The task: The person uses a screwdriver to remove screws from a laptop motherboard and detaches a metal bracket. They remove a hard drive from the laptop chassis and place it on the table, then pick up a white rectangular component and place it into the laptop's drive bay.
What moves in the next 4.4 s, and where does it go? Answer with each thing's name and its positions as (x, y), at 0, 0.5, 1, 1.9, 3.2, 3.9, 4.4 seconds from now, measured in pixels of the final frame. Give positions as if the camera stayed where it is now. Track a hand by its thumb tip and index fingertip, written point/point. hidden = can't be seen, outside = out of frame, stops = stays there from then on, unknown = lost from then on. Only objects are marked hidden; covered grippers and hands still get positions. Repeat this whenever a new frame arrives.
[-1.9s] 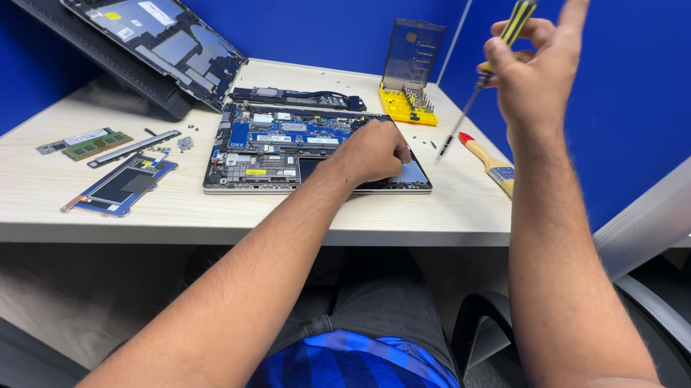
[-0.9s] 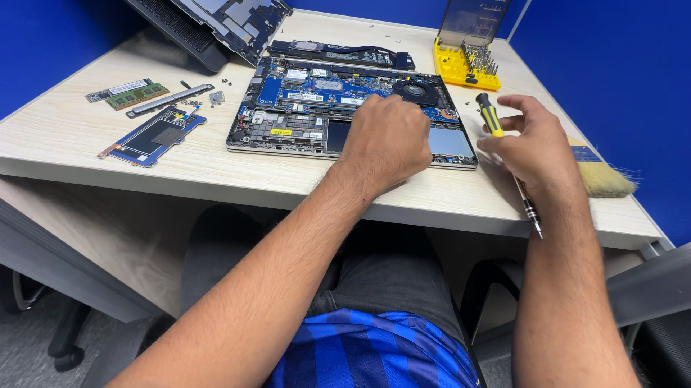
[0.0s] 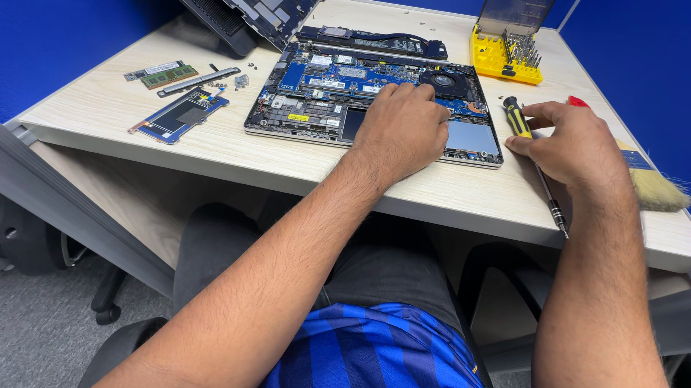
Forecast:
yellow and black screwdriver: (528, 143) (528, 173) stops
small metal bracket: (242, 81) (242, 81) (242, 81) (242, 81) (242, 81) (362, 77) (440, 75)
left hand: (443, 124)/(438, 122) (449, 128)/(442, 117) (388, 109)/(378, 90) (225, 138)/(178, 94) (196, 161)/(167, 105) (258, 92)/(250, 75) (439, 69)/(443, 71)
right hand: (505, 146)/(531, 115) (513, 134)/(547, 106) (456, 100)/(462, 103) (352, 136)/(360, 139) (338, 144)/(349, 147) (350, 139)/(358, 143) (479, 89)/(480, 81)

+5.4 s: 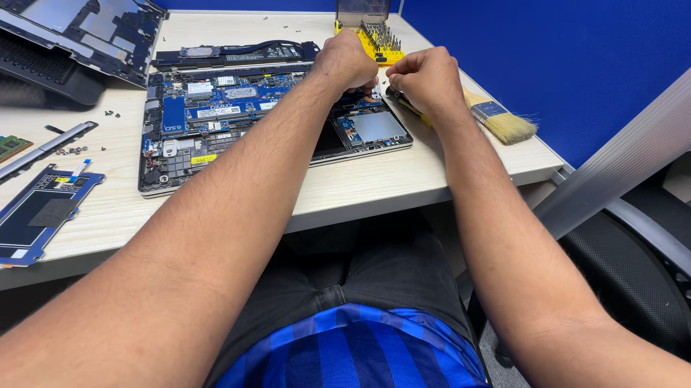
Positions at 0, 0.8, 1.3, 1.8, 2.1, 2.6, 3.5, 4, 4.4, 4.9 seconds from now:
left hand: (368, 84)/(361, 76) (361, 88)/(356, 76) (360, 86)/(359, 82) (362, 84)/(358, 77) (364, 87)/(358, 79) (366, 102)/(358, 83) (376, 107)/(362, 86) (356, 97)/(367, 89) (360, 96)/(363, 89) (363, 100)/(363, 86)
right hand: (394, 79)/(393, 73) (391, 90)/(382, 84) (388, 92)/(379, 84) (380, 94)/(377, 87) (380, 94)/(378, 87) (382, 96)/(377, 85) (386, 101)/(378, 88) (385, 99)/(381, 89) (383, 96)/(381, 91) (384, 98)/(376, 87)

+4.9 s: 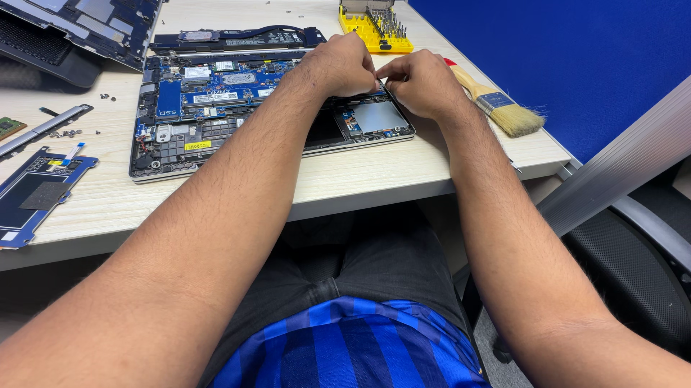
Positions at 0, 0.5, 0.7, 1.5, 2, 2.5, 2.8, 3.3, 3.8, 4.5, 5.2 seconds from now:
yellow and black screwdriver: hidden hidden hidden hidden hidden (445, 116) (444, 109) (456, 34) (467, 75) (441, 89) (445, 88)
left hand: (367, 88)/(367, 74) (374, 97)/(365, 74) (368, 97)/(366, 80) (361, 71)/(362, 63) (364, 79)/(368, 69) (364, 83)/(367, 74) (361, 81)/(368, 76) (364, 86)/(367, 80) (361, 85)/(363, 79) stops
right hand: (389, 86)/(381, 75) (393, 86)/(385, 75) (392, 88)/(386, 77) (387, 89)/(383, 80) (392, 85)/(386, 72) (420, 110)/(442, 89) (434, 111)/(455, 118) (441, 45)/(439, 52) (430, 68)/(445, 68) (412, 82)/(425, 83) (415, 77)/(429, 80)

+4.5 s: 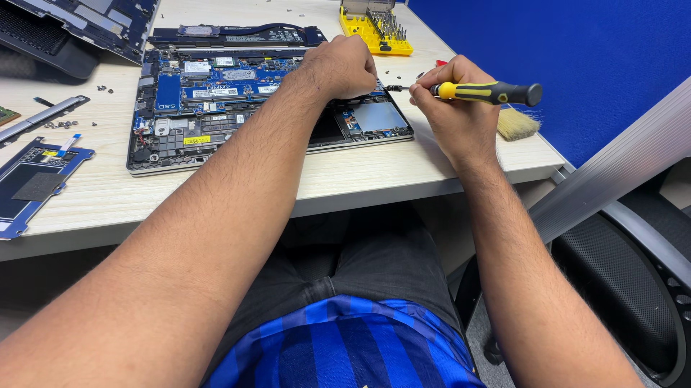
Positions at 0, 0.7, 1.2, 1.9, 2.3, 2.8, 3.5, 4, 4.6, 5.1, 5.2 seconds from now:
yellow and black screwdriver: (443, 91) (454, 88) (461, 89) (463, 89) (485, 70) (405, 70) (384, 75) (382, 80) (388, 87) stops
left hand: (363, 87)/(366, 79) (361, 82)/(365, 78) (362, 83)/(368, 80) (371, 96)/(370, 84) (373, 99)/(367, 76) (369, 101)/(368, 81) (363, 99)/(374, 86) stops
right hand: (414, 83)/(427, 83) (417, 77)/(431, 81) (419, 82)/(432, 85) (425, 78)/(441, 83) (448, 48)/(463, 54) (399, 84)/(399, 79) (391, 91)/(396, 89) stops

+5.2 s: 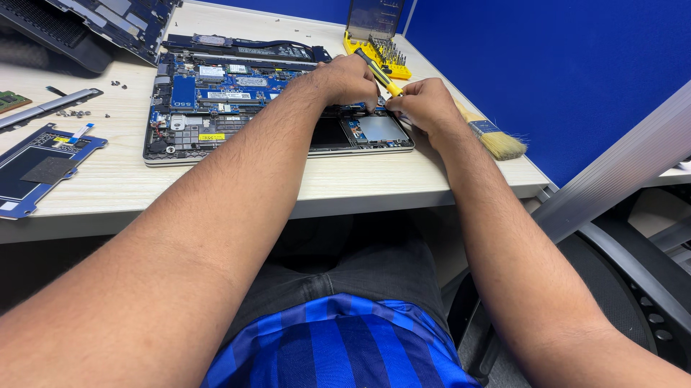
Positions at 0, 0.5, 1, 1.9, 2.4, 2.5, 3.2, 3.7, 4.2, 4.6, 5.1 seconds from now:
left hand: (363, 115)/(369, 95) (365, 107)/(369, 97) (367, 104)/(374, 102) (363, 98)/(368, 96) (368, 96)/(369, 97) (369, 97)/(369, 98) (366, 98)/(368, 99) (359, 103)/(365, 99) (356, 105)/(362, 100) (357, 111)/(362, 103) (358, 111)/(361, 105)
right hand: (388, 109)/(392, 105) (394, 107)/(393, 103) (393, 105)/(394, 104) (403, 112)/(411, 105) (404, 105)/(410, 95) (394, 99)/(398, 91) (383, 106)/(377, 100) (384, 109)/(375, 99) (384, 114)/(375, 102) (380, 112)/(370, 102) (377, 118)/(370, 101)

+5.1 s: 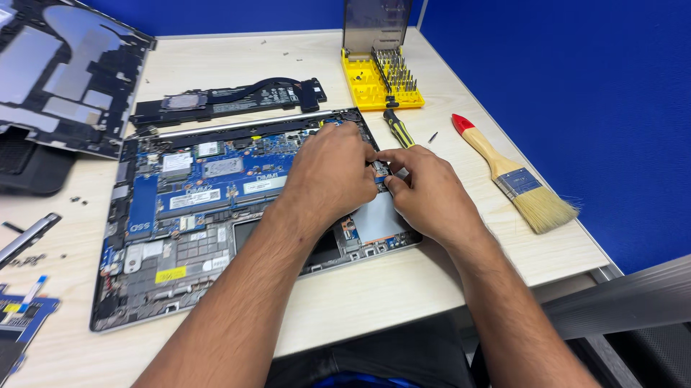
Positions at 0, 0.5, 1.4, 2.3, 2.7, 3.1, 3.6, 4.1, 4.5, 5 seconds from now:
yellow and black screwdriver: (410, 147) (410, 147) (410, 147) (410, 147) (410, 147) (410, 147) (416, 147) (426, 143) (434, 42) (231, 123)
small metal bracket: (381, 170) (380, 160) (379, 149) (375, 146) (377, 147) (375, 146) (376, 146) (375, 167) stops
left hand: (364, 175)/(369, 162) (367, 172)/(369, 159) (367, 160)/(372, 148) (364, 162)/(364, 147) (365, 163)/(368, 148) (365, 159)/(368, 149) (369, 163)/(373, 152) (347, 139)/(348, 131) (317, 137)/(320, 130) (63, 198)/(79, 180)
right hand: (388, 182)/(380, 156) (388, 178)/(381, 158) (389, 168)/(386, 147) (387, 170)/(396, 158) (386, 169)/(398, 167) (382, 168)/(392, 161) (424, 158)/(434, 154) (433, 165)/(438, 167) (415, 60)/(417, 70) (175, 127)/(184, 122)

